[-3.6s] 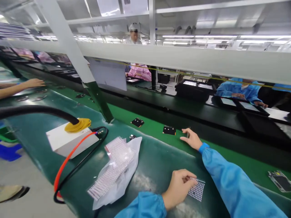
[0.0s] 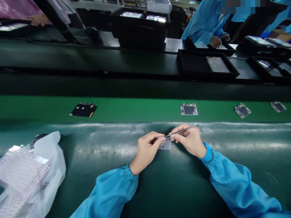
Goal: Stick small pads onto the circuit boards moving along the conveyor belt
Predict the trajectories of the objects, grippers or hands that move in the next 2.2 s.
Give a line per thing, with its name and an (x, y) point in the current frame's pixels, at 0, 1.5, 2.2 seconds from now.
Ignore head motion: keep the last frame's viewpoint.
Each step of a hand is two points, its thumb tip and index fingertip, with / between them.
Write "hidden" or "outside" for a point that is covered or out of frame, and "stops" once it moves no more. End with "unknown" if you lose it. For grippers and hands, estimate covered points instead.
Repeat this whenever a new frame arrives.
metal tweezers: (183, 130) (202, 101) (212, 97)
right hand: (170, 136)/(171, 137) (194, 105)/(196, 104) (201, 103)/(194, 106)

